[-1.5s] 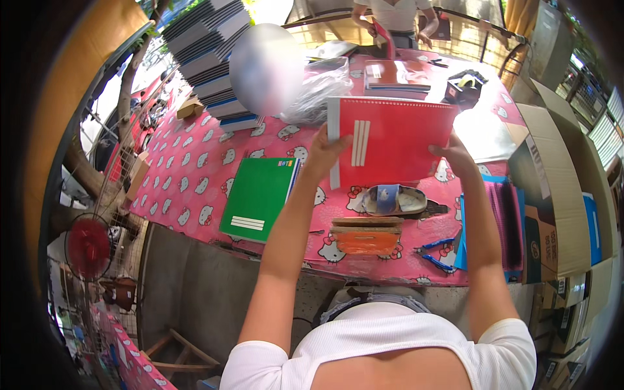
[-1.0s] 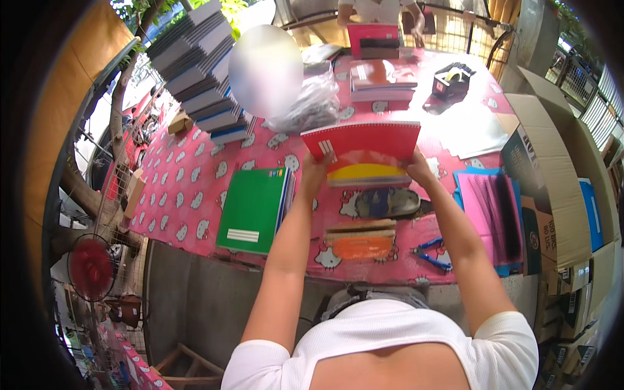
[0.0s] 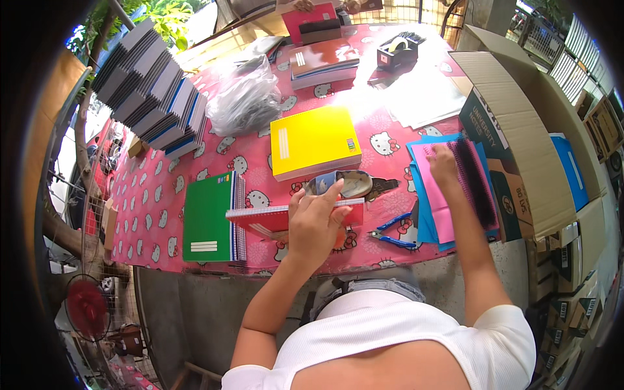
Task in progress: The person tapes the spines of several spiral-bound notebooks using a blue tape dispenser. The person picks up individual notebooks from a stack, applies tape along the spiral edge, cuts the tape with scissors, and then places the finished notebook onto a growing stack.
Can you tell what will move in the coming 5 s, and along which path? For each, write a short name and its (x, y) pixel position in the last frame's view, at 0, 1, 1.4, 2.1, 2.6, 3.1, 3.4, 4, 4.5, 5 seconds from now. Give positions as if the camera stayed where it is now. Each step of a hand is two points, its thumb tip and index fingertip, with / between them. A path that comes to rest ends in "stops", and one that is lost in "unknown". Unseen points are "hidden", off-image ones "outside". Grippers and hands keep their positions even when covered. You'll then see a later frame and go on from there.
red notebook: (291, 217) (282, 225) (279, 227) (279, 231) (277, 227) (304, 223) (304, 222) (302, 225) (301, 220) (305, 216)
blue slipper: (341, 184) (341, 184) (341, 184) (328, 186) (372, 160) (374, 169) (331, 185) (312, 185) (288, 184) (309, 184)
black spiral coil: (456, 171) (397, 201) (397, 200) (371, 216) (373, 203) (351, 207) (353, 209) (330, 214) (306, 209) (307, 201)
left hand: (348, 212)/(340, 185) (349, 211)/(341, 205) (343, 215)/(337, 206) (347, 224)/(336, 210) (341, 216)/(327, 206) (312, 220)/(289, 206) (303, 223)/(284, 214) (277, 224)/(257, 214) (260, 223)/(246, 212) (246, 225)/(239, 217)
right hand: (427, 159)/(426, 151) (371, 207)/(367, 198) (367, 208)/(365, 198) (352, 190)/(349, 178) (373, 193)/(362, 169) (359, 194)/(345, 173) (347, 197)/(336, 181) (319, 198)/(301, 179) (301, 196)/(280, 181) (323, 191)/(314, 180)

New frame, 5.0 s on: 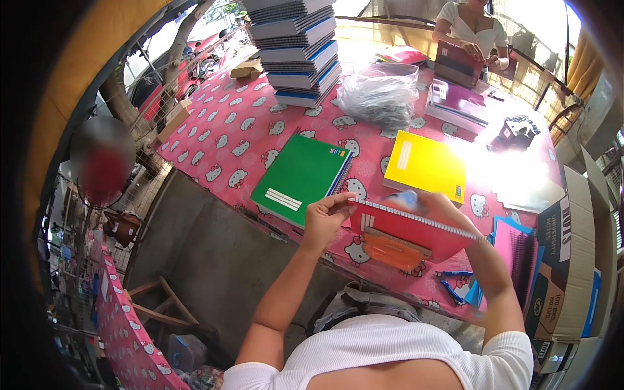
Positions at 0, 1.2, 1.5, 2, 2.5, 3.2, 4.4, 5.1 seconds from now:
red notebook: (411, 230) (440, 229) (456, 233) (402, 196) (299, 180) (302, 188) (303, 179) (303, 179)
blue slipper: (405, 202) (457, 227) stops
blue-handled cutting pliers: (451, 283) (424, 258) (440, 251) (447, 281) (449, 286) stops
black spiral coil: (421, 218) (451, 218) (467, 222) (421, 185) (328, 189) (328, 197) (337, 189) (337, 189)
left hand: (352, 207)/(351, 196) (412, 218)/(406, 211) (425, 222)/(427, 218) (326, 156)/(323, 144) (345, 142)/(346, 136) (334, 156)/(336, 149) (386, 243)/(409, 226) (390, 241)/(410, 223)
right hand: (419, 216)/(416, 202) (419, 270)/(438, 249) (429, 258)/(433, 250) (440, 286)/(453, 275) (460, 219)/(468, 209) (391, 187)/(389, 181) (389, 177)/(381, 173) (392, 173)/(390, 173)

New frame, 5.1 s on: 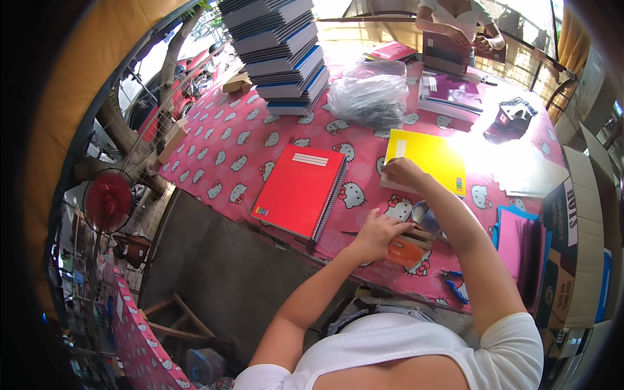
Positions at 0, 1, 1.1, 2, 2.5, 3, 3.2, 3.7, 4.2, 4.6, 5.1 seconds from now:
yellow notebook: (427, 161) (453, 199) (439, 209) (399, 224) (401, 223) (400, 224) (398, 224) (396, 225) (401, 241) (395, 231) (392, 228)
black spiral coil: hidden hidden hidden hidden (525, 235) (489, 255) (491, 259) (491, 259) (476, 286) (472, 264) (473, 259)
left hand: (392, 241)/(410, 222) (412, 180)/(411, 162) (389, 185)/(389, 165) (429, 242)/(443, 209) (452, 241)/(455, 235) (449, 242)/(453, 236) (449, 243)/(452, 236) (449, 248)/(451, 240) (425, 279)/(435, 275) (443, 256)/(448, 243) (444, 253)/(443, 243)
right hand: (389, 172)/(387, 173) (476, 230)/(494, 214) (459, 248)/(468, 234) (462, 247)/(470, 237) (523, 237)/(525, 230) (475, 253)/(479, 241) (469, 252)/(472, 241) (467, 254)/(468, 244) (452, 286)/(450, 275) (461, 265)/(467, 258) (465, 251)/(471, 246)

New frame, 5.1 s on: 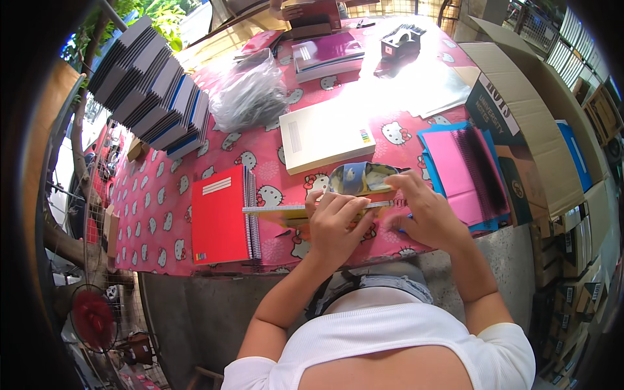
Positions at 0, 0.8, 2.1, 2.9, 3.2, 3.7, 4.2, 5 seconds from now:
yellow notebook: (306, 214) (309, 217) (323, 213) (332, 211) (342, 212) (345, 215) (339, 212) (335, 211)
blue slipper: (363, 178) (360, 178) (389, 178) (343, 175) (399, 151) (377, 173) (320, 182) (295, 175)
black spiral coil: (405, 203) (391, 218) (373, 212) (376, 199) (385, 193) (387, 203) (355, 205) (328, 206)
left hand: (371, 212)/(365, 203) (373, 224)/(364, 211) (337, 207)/(322, 199) (332, 212)/(315, 202) (331, 213)/(313, 205) (329, 213)/(310, 208) (316, 204)/(294, 190) (284, 211)/(276, 197)
right hand: (392, 200)/(395, 192) (385, 182)/(383, 174) (385, 191)/(375, 173) (363, 186)/(356, 167) (387, 187)/(375, 174) (378, 191)/(363, 174) (356, 187)/(332, 172) (327, 188)/(309, 170)

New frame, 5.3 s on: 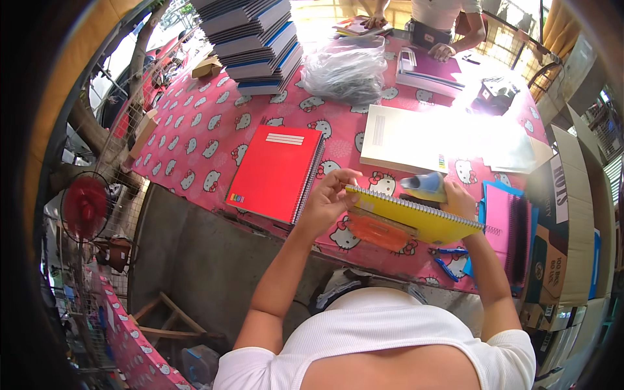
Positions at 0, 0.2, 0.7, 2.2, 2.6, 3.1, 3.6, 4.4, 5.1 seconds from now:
yellow notebook: (411, 217) (413, 218) (410, 220) (314, 125) (272, 164) (277, 171) (274, 167) stops
blue-handled cutting pliers: (448, 260) (448, 260) (441, 257) (438, 253) (442, 257) stops
black spiral coil: (422, 208) (424, 212) (424, 219) (242, 101) (240, 147) (245, 152) (239, 159) stops
left hand: (358, 195)/(359, 180) (360, 193)/(358, 183) (359, 194)/(356, 189) (217, 147)/(218, 154) (219, 179)/(217, 178) (224, 194)/(223, 188) (215, 167)/(212, 160) (381, 195)/(380, 183) (355, 147)/(361, 151)
right hand: (440, 204)/(442, 185) (463, 211)/(468, 201) (444, 267)/(463, 248) (436, 257)/(447, 244) (411, 170)/(414, 162) (326, 149)/(311, 128) (368, 162)/(363, 156) (370, 150)/(365, 147) (372, 179)/(359, 159)

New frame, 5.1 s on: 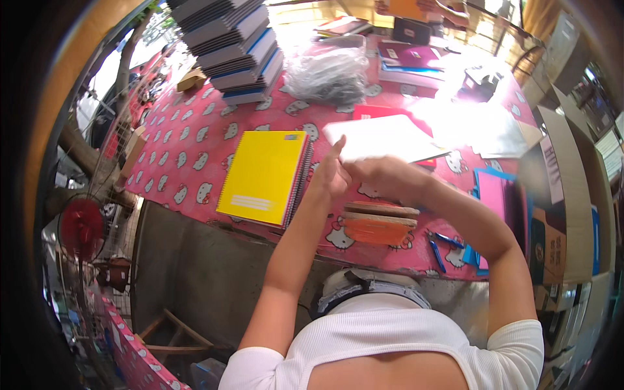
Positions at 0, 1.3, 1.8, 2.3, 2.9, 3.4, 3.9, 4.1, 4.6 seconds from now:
white notebook: (385, 139) (383, 204) (393, 202) (391, 203) (392, 222) (383, 203) (380, 201) (379, 202) (374, 211)
black spiral coil: hidden hidden (510, 203) (490, 222) (490, 230) (489, 225) (489, 217) (492, 218) (475, 231)
left hand: (345, 145)/(351, 149) (414, 221)/(418, 189) (445, 209)/(449, 199) (437, 218)/(441, 209) (423, 252)/(431, 247) (440, 211)/(436, 199) (436, 208)/(439, 193) (434, 210)/(434, 197) (429, 231)/(428, 218)
right hand: (364, 176)/(350, 157) (416, 230)/(416, 220) (514, 195)/(516, 191) (467, 218)/(468, 206) (462, 244)/(446, 245) (453, 219)/(459, 203) (458, 208)/(460, 192) (457, 207)/(458, 198) (452, 223)/(454, 218)

